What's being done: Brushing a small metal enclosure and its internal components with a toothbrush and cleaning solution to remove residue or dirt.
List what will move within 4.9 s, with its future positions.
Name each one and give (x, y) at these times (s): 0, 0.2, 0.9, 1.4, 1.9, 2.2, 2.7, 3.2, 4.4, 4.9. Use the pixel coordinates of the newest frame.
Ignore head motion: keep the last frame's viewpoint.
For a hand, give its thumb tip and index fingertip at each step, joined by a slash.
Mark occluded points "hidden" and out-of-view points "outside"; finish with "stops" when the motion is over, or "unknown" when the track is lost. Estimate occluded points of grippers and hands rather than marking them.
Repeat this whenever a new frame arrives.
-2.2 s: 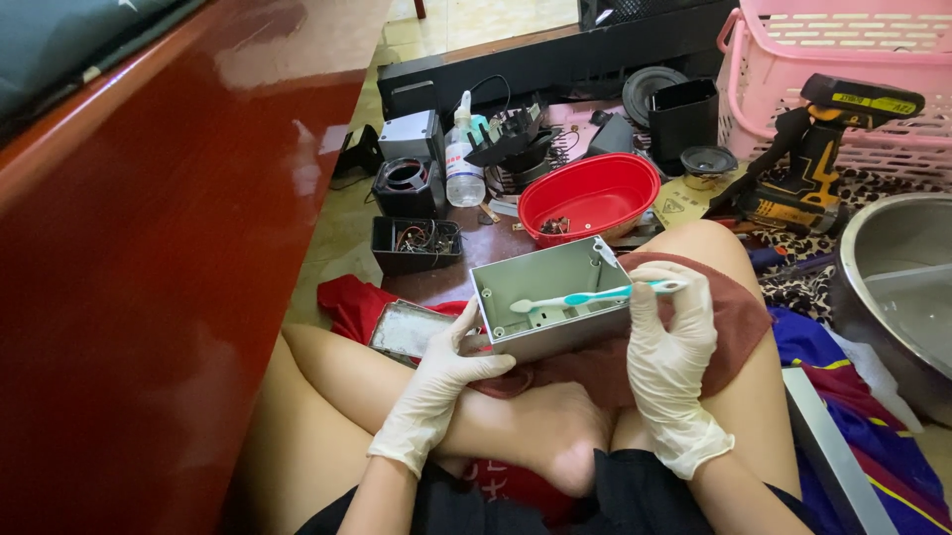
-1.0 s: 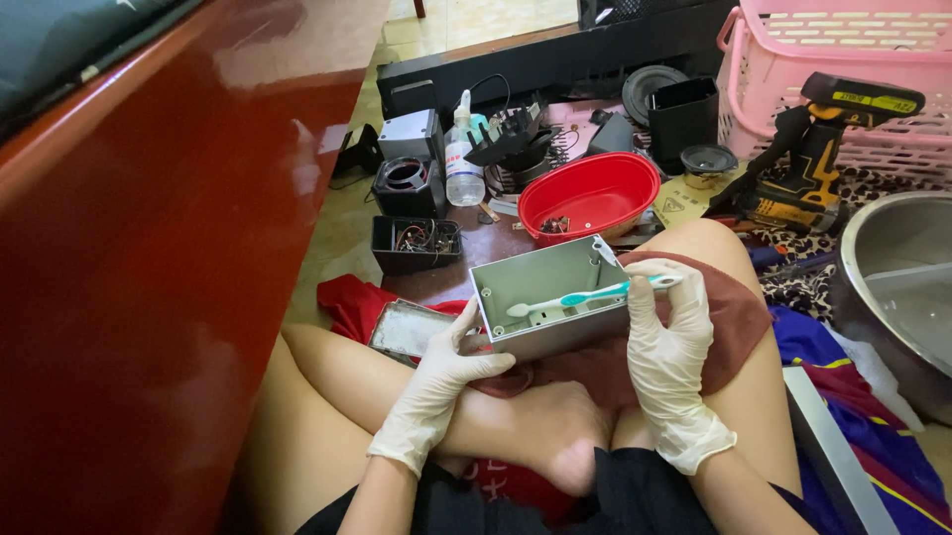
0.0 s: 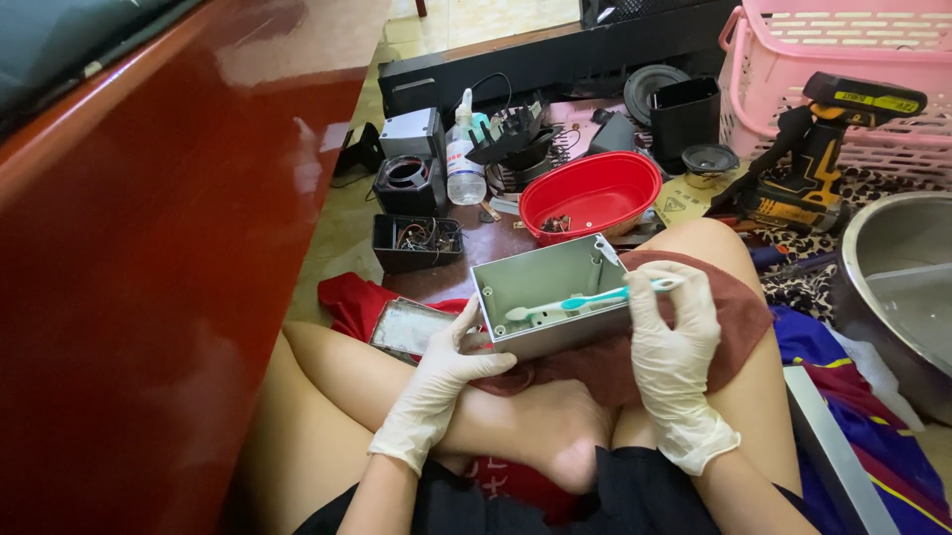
teal and white toothbrush: (593, 299) (593, 298) (589, 247) (593, 233) (589, 243) (593, 238) (592, 233) (592, 236) (594, 236) (598, 229)
right hand: (635, 283)/(641, 276) (630, 282)/(636, 275) (603, 198)/(594, 194) (598, 192)/(601, 147) (592, 209)/(592, 161) (600, 195)/(608, 131) (601, 191)/(603, 135) (599, 206)/(617, 145) (597, 212)/(599, 197) (596, 204)/(600, 186)

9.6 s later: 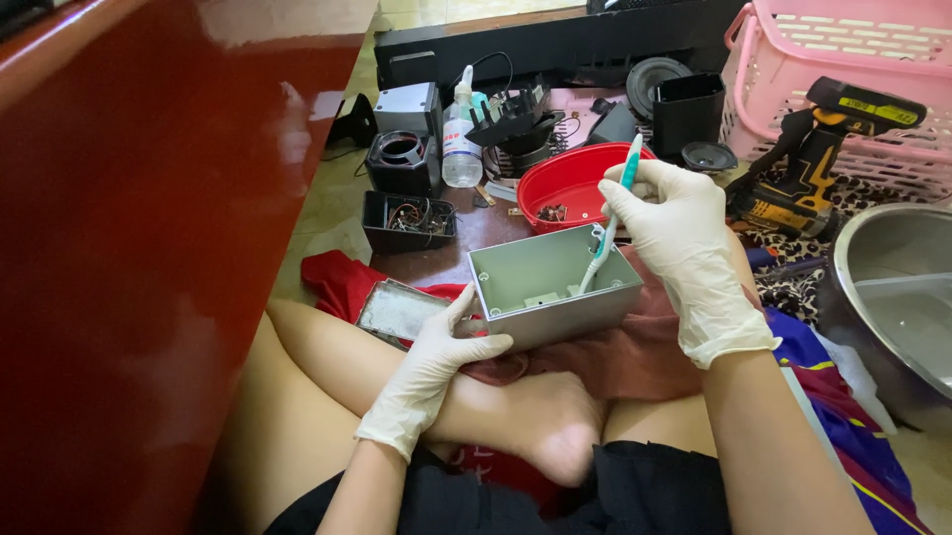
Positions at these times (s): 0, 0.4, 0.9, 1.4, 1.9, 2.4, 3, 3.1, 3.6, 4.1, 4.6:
gray metal enclosure: (555, 287) (553, 287) (554, 287) (555, 287) (555, 288) (557, 289) (553, 289) (554, 287) (552, 290) (553, 291) (503, 253)
teal and white toothbrush: (614, 217) (617, 216) (620, 212) (617, 214) (610, 215) (603, 222) (602, 220) (604, 217) (597, 223) (597, 228) (573, 217)
left hand: (515, 344)/(480, 276) (519, 344)/(482, 273) (517, 345)/(481, 275) (519, 345)/(482, 275) (519, 347)/(483, 275) (515, 347)/(480, 278) (517, 340)/(480, 275) (518, 340)/(481, 276) (516, 345)/(484, 275) (478, 261)/(489, 283) (454, 246)/(450, 265)
right hand: (601, 192)/(605, 178) (606, 185)/(610, 177) (609, 179)/(612, 175) (605, 181)/(610, 176) (596, 184)/(602, 184) (591, 192)/(594, 192) (589, 193)/(592, 189) (590, 193)/(592, 188) (583, 196)/(587, 193) (589, 196)/(589, 191) (574, 190)/(578, 182)

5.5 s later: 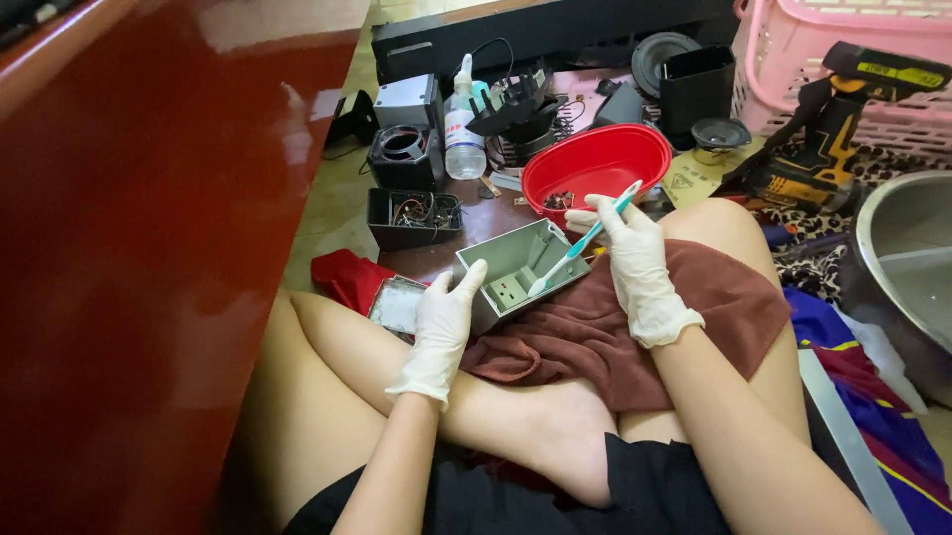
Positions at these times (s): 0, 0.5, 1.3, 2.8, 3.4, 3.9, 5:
teal and white toothbrush: (586, 239) (581, 242) (577, 246) (590, 245) (575, 256) stops
right hand: (594, 201)/(587, 194) (582, 209)/(575, 207) (578, 213)/(569, 219) (593, 216)/(578, 222) (570, 229)/(560, 238) stops

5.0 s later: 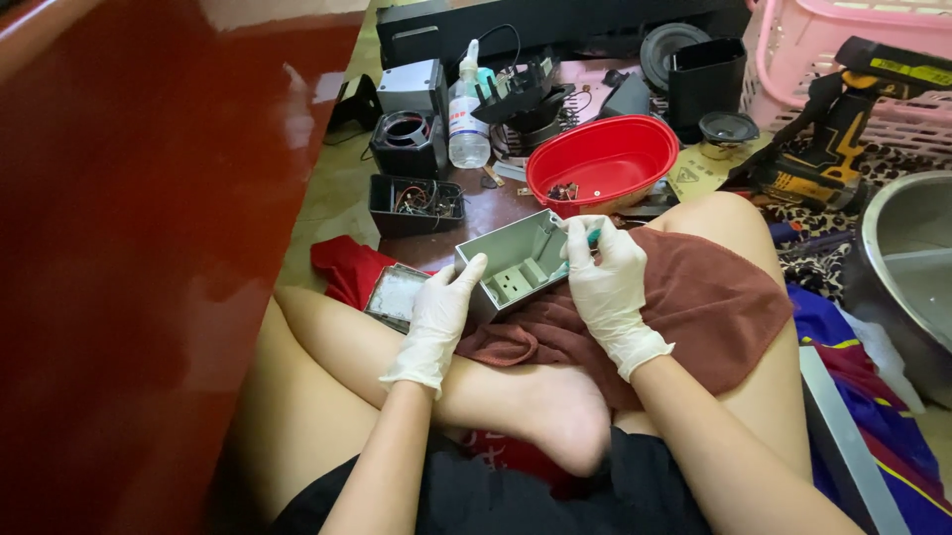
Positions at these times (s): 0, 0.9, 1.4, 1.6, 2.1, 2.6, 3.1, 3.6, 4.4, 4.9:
right hand: (570, 222)/(562, 234) (572, 224)/(564, 236) (573, 221)/(565, 230) (578, 217)/(568, 221) (584, 217)/(576, 207) (586, 213)/(579, 205) (579, 219)/(573, 207) (551, 231)/(553, 209) (547, 237)/(546, 209) (541, 241)/(540, 217)

